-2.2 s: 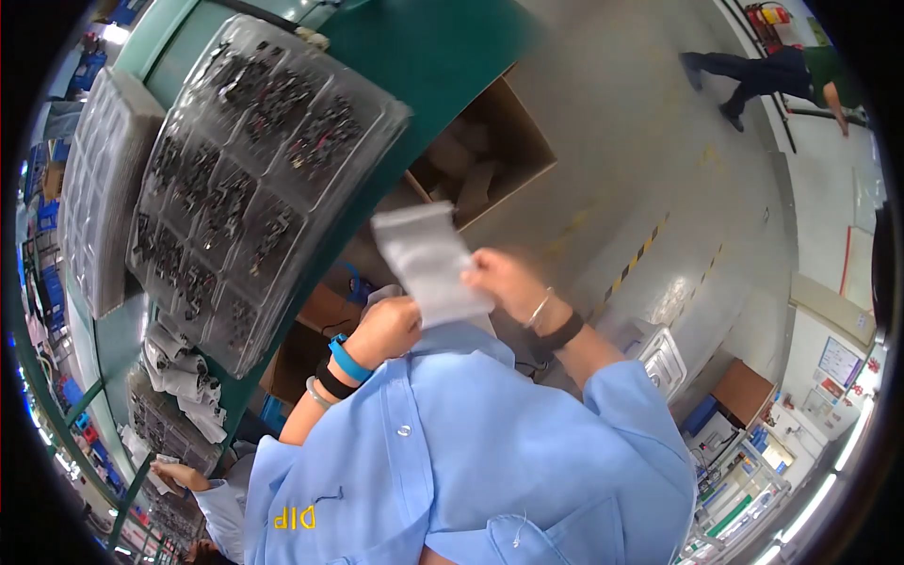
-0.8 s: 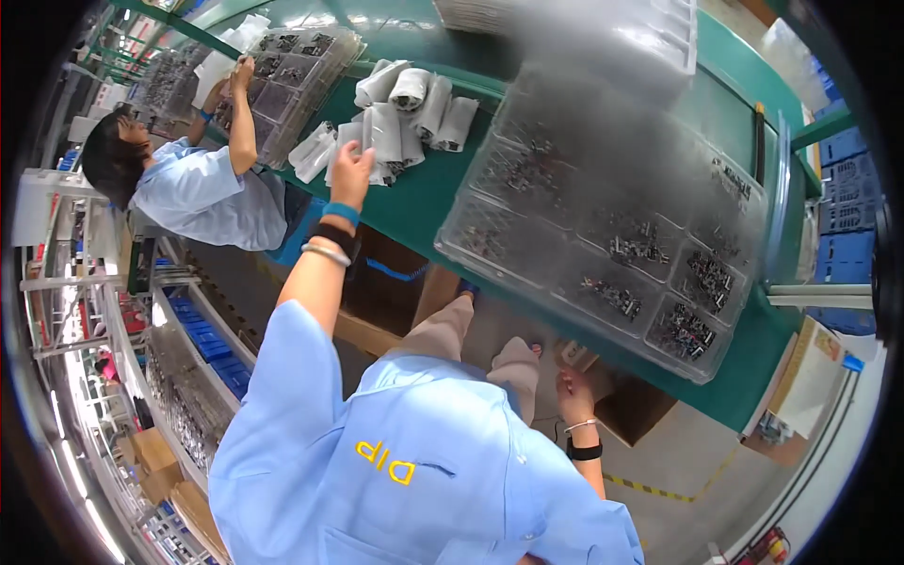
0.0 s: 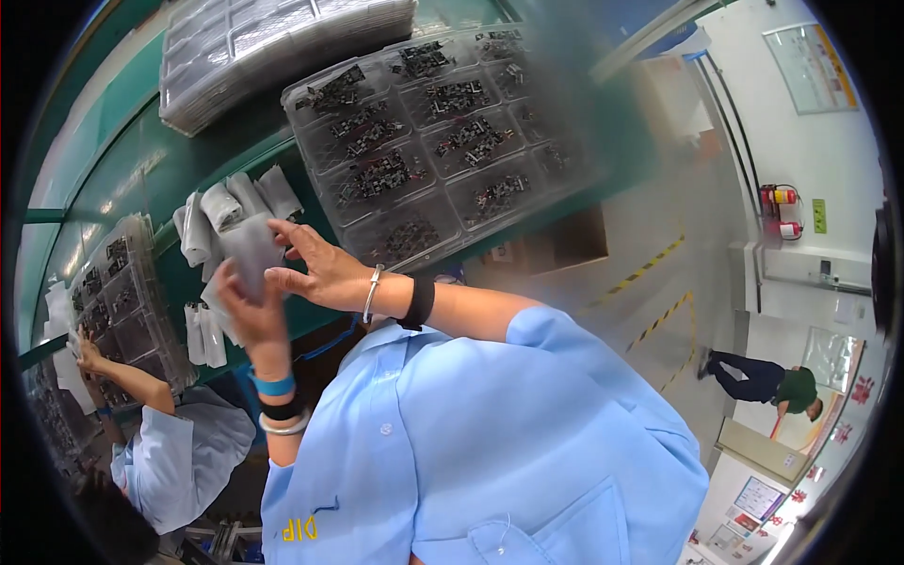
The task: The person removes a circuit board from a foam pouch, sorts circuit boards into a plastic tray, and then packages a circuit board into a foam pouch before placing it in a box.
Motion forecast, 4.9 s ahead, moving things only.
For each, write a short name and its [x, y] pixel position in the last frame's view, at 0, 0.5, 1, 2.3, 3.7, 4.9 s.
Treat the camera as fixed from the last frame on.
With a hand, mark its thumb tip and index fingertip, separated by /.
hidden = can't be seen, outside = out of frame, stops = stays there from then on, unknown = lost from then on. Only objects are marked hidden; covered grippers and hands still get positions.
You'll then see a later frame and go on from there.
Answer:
white foam wrap: [251, 254] [360, 195] [398, 182] [393, 168] [425, 167] [409, 194]
left hand: [269, 276]/[230, 260] [364, 228]/[333, 190] [399, 196]/[373, 165] [415, 187]/[377, 163] [437, 194]/[399, 163] [428, 218]/[370, 183]
right hand: [279, 275]/[277, 223] [371, 223]/[368, 172] [422, 205]/[402, 157] [422, 184]/[412, 166] [443, 178]/[445, 167] [441, 204]/[438, 188]

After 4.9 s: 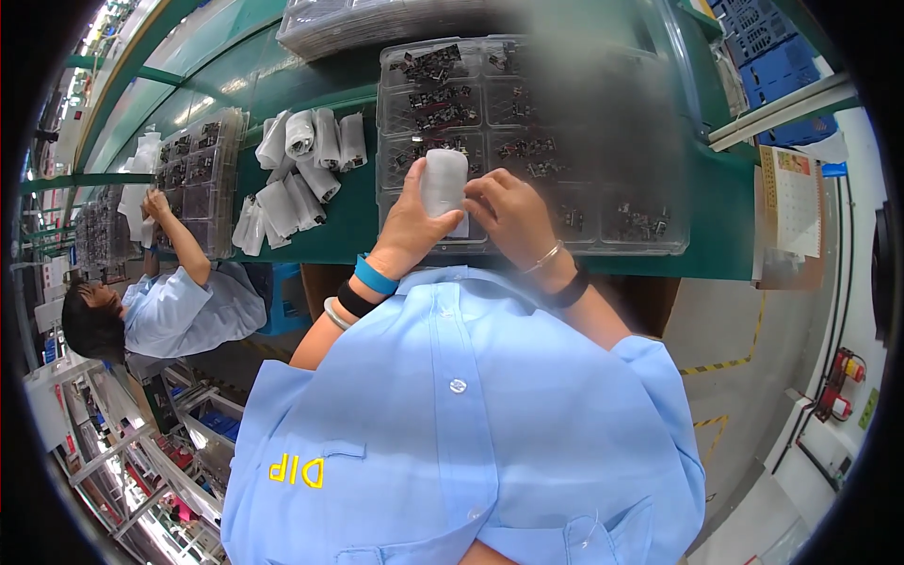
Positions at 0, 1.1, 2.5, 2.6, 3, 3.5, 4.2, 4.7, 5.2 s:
white foam wrap: [445, 184] [445, 198] [434, 178] [436, 176] [443, 180] [446, 146] [451, 74] [493, 93] [521, 70]
bunch of black circuit boards: hidden hidden hidden hidden [435, 185] [426, 178] [431, 151] [426, 157] [423, 162]
left hand: [459, 214]/[422, 160] [452, 231]/[432, 171] [431, 200]/[421, 158] [421, 197]/[421, 158] [411, 173]/[439, 150] [408, 159]/[439, 142] [423, 144]/[446, 133] [419, 137]/[436, 127] [428, 148]/[441, 137]
right hand: [470, 205]/[474, 189] [458, 219]/[464, 214] [488, 148]/[483, 154] [490, 143]/[484, 149] [482, 126]/[472, 130] [496, 72]/[460, 69] outside unknown

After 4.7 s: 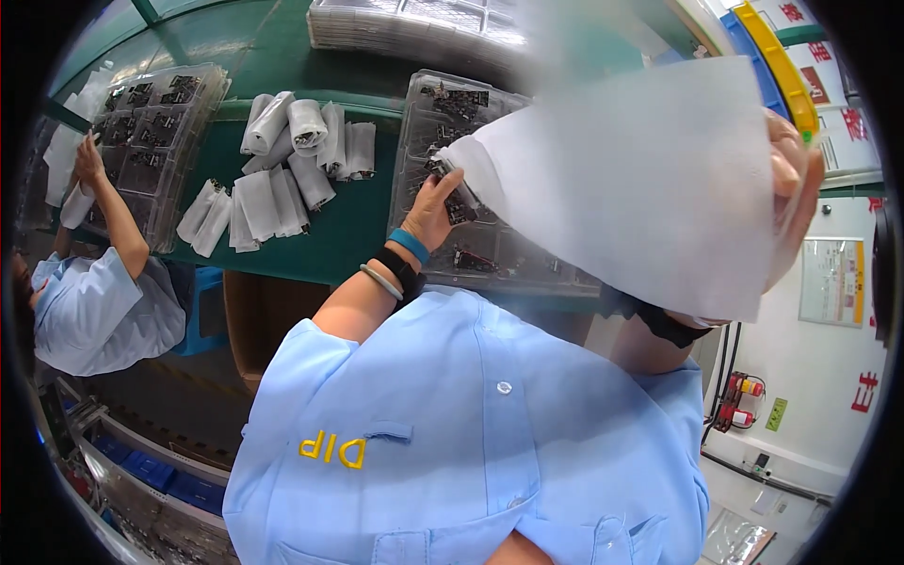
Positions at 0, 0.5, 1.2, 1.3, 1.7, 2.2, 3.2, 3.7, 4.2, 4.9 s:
white foam wrap: [629, 184] [659, 183] [598, 249] [620, 265] [586, 310] [537, 341] [498, 322] hidden hidden hidden
bunch of black circuit boards: [452, 191] [454, 195] [431, 210] [428, 212] [423, 210] [359, 201] [360, 185] [384, 210] [410, 216] [397, 225]
left hand: [458, 170]/[463, 164] [470, 184]/[473, 176] [441, 200]/[440, 201] [436, 201]/[436, 203] [431, 199]/[427, 199] [365, 182]/[364, 184] [366, 176]/[362, 177] [386, 199]/[388, 194] [415, 209]/[420, 208] [405, 219]/[406, 216]
right hand: [792, 181]/[768, 152] [845, 192]/[815, 142] [740, 323]/[735, 315] [720, 351]/[716, 346] [614, 409]/[608, 408] [559, 357]/[556, 356] [497, 330]/[501, 329] [524, 352]/[522, 345] [552, 273]/[557, 258] [458, 200]/[461, 195]

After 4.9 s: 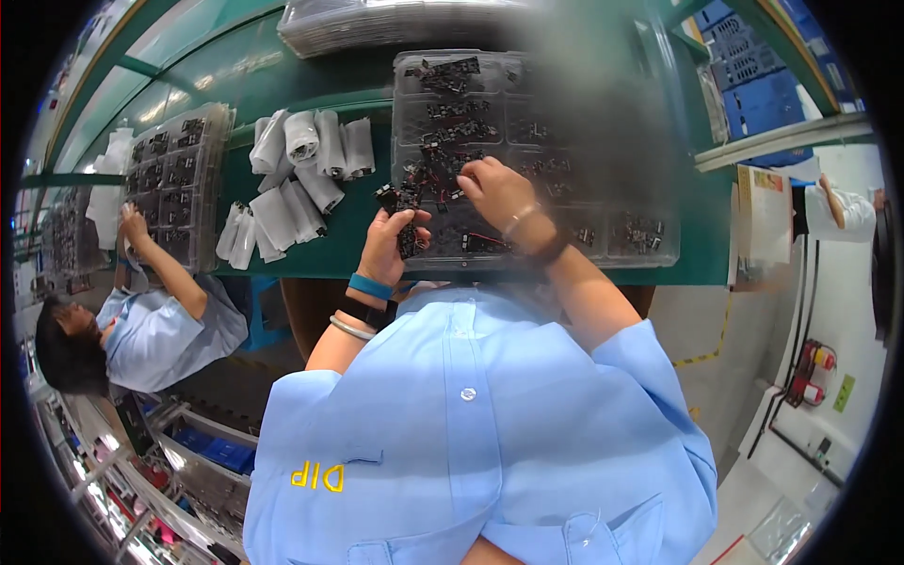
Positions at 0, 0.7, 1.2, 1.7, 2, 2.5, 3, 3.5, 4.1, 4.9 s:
bunch of black circuit boards: [401, 216] [465, 207] [414, 229] [407, 226] [407, 208] [371, 236] [375, 235] [374, 239] [411, 232] [391, 240]
small circuit board with red wire: [480, 242] hidden hidden hidden hidden [477, 242] [532, 236] [565, 243] hidden hidden
small black circuit board: [455, 186] [461, 164] [467, 165] [474, 160] hidden hidden hidden hidden hidden hidden
left hand: [408, 209]/[410, 206] [474, 216]/[479, 210] [423, 236]/[429, 222] [415, 224]/[419, 207] [425, 213]/[434, 199] [369, 225]/[379, 208] [378, 229]/[381, 210] [376, 228]/[378, 212] [416, 221]/[420, 204] [400, 238]/[408, 225]
right hand: [460, 181]/[466, 174] [458, 157]/[468, 159] [465, 169]/[474, 150] [468, 178]/[480, 149] [418, 231]/[421, 189] [493, 243]/[498, 233] [535, 244]/[538, 240] [566, 263]/[566, 258] [475, 230]/[478, 222] [454, 205]/[454, 199]

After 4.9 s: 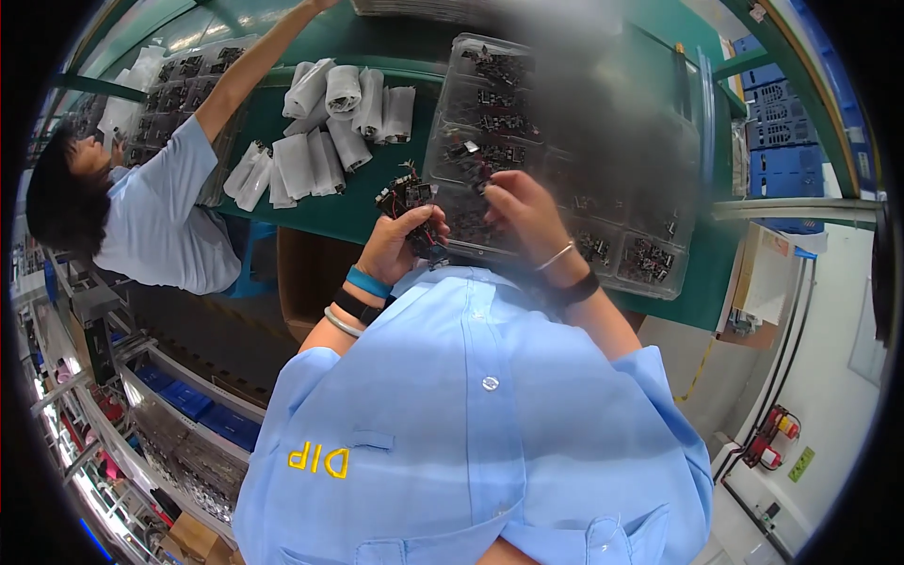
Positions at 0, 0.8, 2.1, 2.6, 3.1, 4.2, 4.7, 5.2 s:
bunch of black circuit boards: [414, 212] [394, 221] [374, 220] [371, 220] [366, 217] [365, 214] [367, 219] [356, 205]
small circuit board with red wire: [477, 172] [477, 207] [471, 225] [469, 216] hidden hidden hidden hidden
left hand: [424, 211]/[434, 201] [396, 208]/[407, 202] [365, 206]/[372, 190] [369, 209]/[374, 193] [365, 201]/[368, 189] [373, 210]/[372, 206] [374, 215]/[373, 208] [363, 191]/[365, 187]
right hand: [487, 191]/[486, 185] [487, 206]/[494, 201] [492, 223]/[490, 218] [484, 228]/[484, 223] [492, 222]/[490, 216] [466, 9]/[465, 7] [483, 5]/outside outside

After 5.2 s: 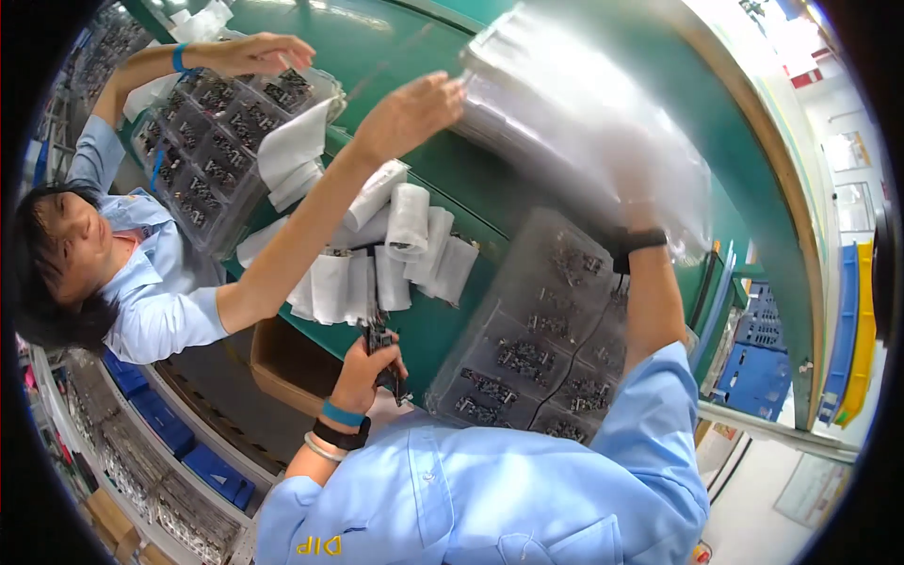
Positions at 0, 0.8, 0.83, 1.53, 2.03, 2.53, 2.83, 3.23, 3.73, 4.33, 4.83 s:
bunch of black circuit boards: [383, 353] [541, 136] [540, 135] [542, 129] [529, 131] [533, 131] [524, 152] [479, 169] [398, 205] [449, 383] [442, 391]
empty clear plastic tray: [593, 120] [580, 108] [579, 106] [579, 91] [572, 92] [564, 90] [578, 109] [574, 94] [579, 202] [602, 428] [584, 412]
left hand: [394, 345]/[395, 335] [553, 124]/[551, 118] [552, 124]/[550, 117] [557, 119]/[560, 121] [551, 123]/[554, 126] [557, 124]/[553, 126] [541, 139]/[539, 138] [490, 156]/[487, 141] [422, 193]/[436, 183] [474, 398]/[492, 367] [450, 412]/[471, 377]
right hand: [593, 140]/[599, 133] [601, 140]/[602, 136] [601, 141]/[602, 136] [604, 138]/[605, 130] [548, 116]/[554, 116] [621, 80]/[611, 56] [631, 87]/[624, 67] [574, 124]/[574, 105] [559, 292]/[569, 269] [532, 499]/[545, 492] [624, 545]/[622, 538]

